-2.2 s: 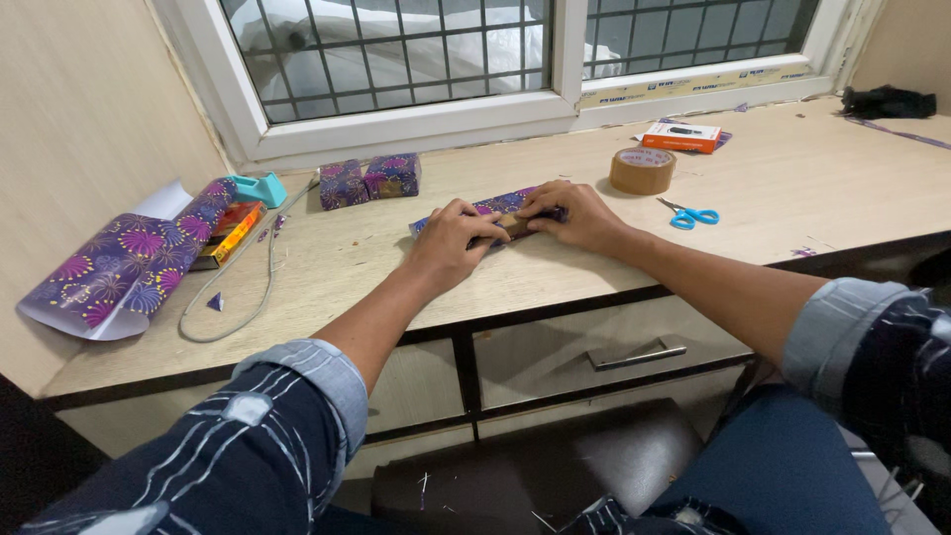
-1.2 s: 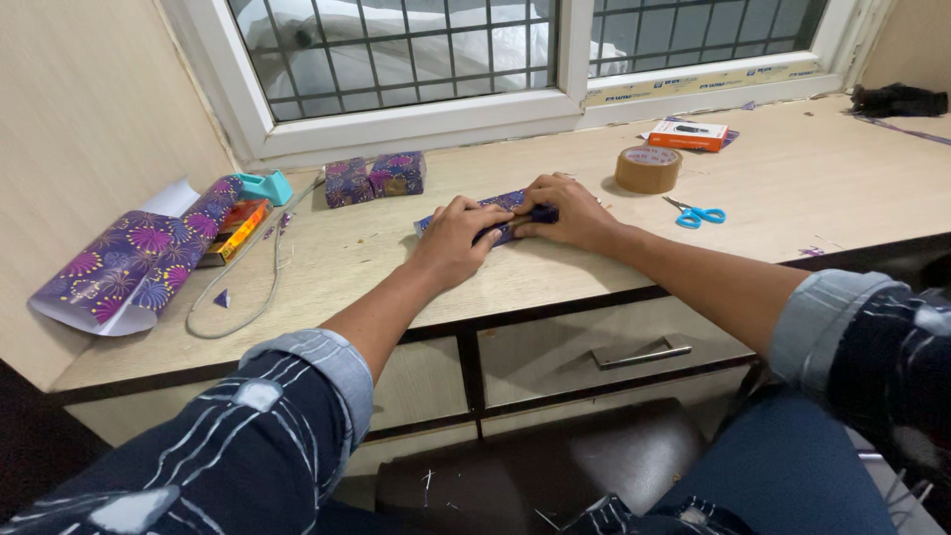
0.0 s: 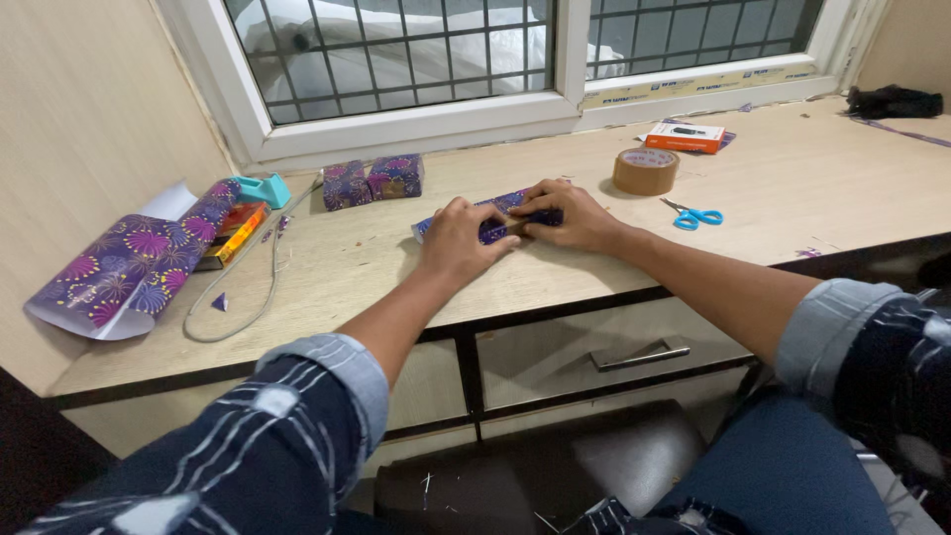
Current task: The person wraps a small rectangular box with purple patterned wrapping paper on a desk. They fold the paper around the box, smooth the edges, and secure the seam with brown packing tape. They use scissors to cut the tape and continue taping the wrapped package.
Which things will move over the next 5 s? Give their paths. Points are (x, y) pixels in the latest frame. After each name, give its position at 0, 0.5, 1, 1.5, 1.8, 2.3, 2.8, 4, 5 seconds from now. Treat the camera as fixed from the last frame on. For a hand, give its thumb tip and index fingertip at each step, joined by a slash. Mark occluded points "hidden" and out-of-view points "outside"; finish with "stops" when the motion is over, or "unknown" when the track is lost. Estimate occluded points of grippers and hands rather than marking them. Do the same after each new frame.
left hand: (515, 243)/(500, 224) (518, 230)/(503, 223) (520, 231)/(502, 224) (518, 230)/(506, 226) (517, 230)/(506, 225) (512, 231)/(505, 223) (501, 231)/(505, 220) (430, 212)/(435, 212) (463, 240)/(482, 229)
right hand: (531, 233)/(515, 213) (530, 231)/(516, 214) (530, 241)/(519, 216) (531, 235)/(520, 216) (530, 234)/(518, 215) (527, 232)/(519, 214) (530, 235)/(519, 211) (548, 214)/(535, 203) (543, 228)/(524, 205)

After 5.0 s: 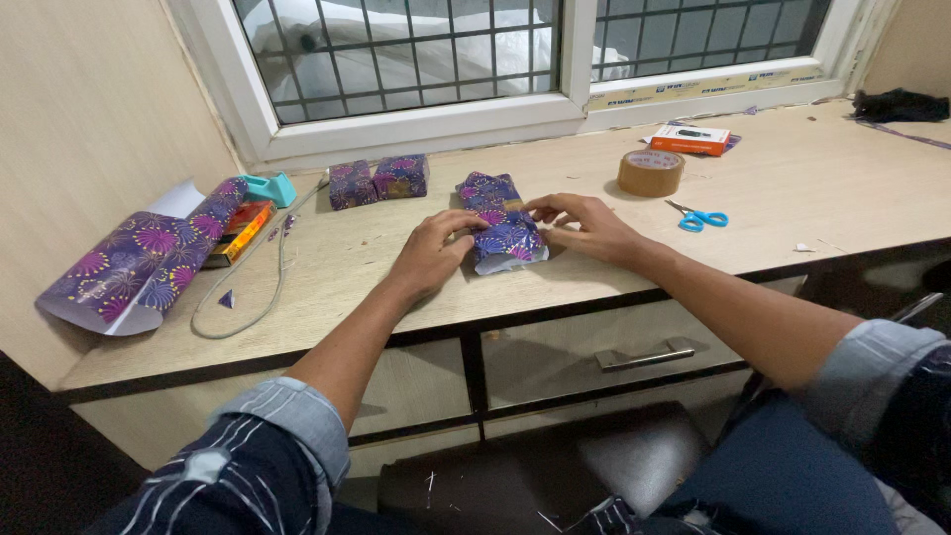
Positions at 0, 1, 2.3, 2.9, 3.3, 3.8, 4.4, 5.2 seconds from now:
left hand: (465, 243)/(484, 231) (493, 269)/(484, 224) (476, 259)/(502, 230) (475, 258)/(506, 229) (482, 260)/(507, 232) (480, 247)/(489, 204) (499, 237)/(504, 224) (443, 236)/(455, 220)
right hand: (545, 231)/(526, 208) (548, 225)/(526, 208) (549, 191)/(551, 177) (552, 196)/(552, 192) (574, 199)/(568, 186) (536, 230)/(523, 217) (525, 241)/(518, 219) (522, 238)/(517, 213)

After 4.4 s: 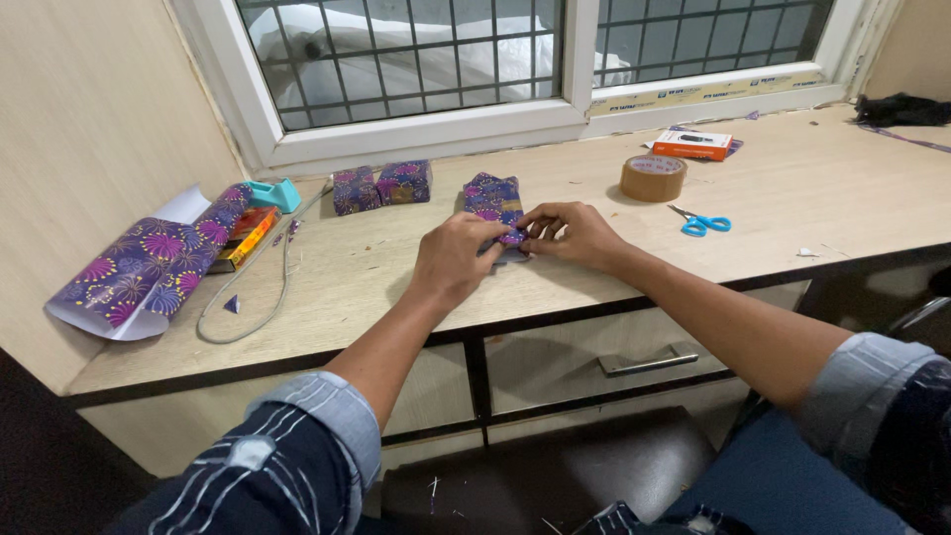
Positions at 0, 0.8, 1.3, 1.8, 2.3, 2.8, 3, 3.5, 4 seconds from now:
left hand: (503, 244)/(508, 231) (446, 242)/(458, 227) (466, 239)/(468, 212) (484, 241)/(489, 223) (496, 235)/(505, 215) (501, 232)/(505, 215) (505, 236)/(508, 216) (492, 236)/(502, 220) (489, 237)/(498, 222)
right hand: (528, 248)/(521, 226) (526, 245)/(520, 220) (531, 226)/(526, 211) (536, 225)/(534, 210) (541, 225)/(534, 205) (530, 219)/(532, 203) (530, 218)/(532, 207) (529, 227)/(532, 207) (532, 231)/(527, 209)

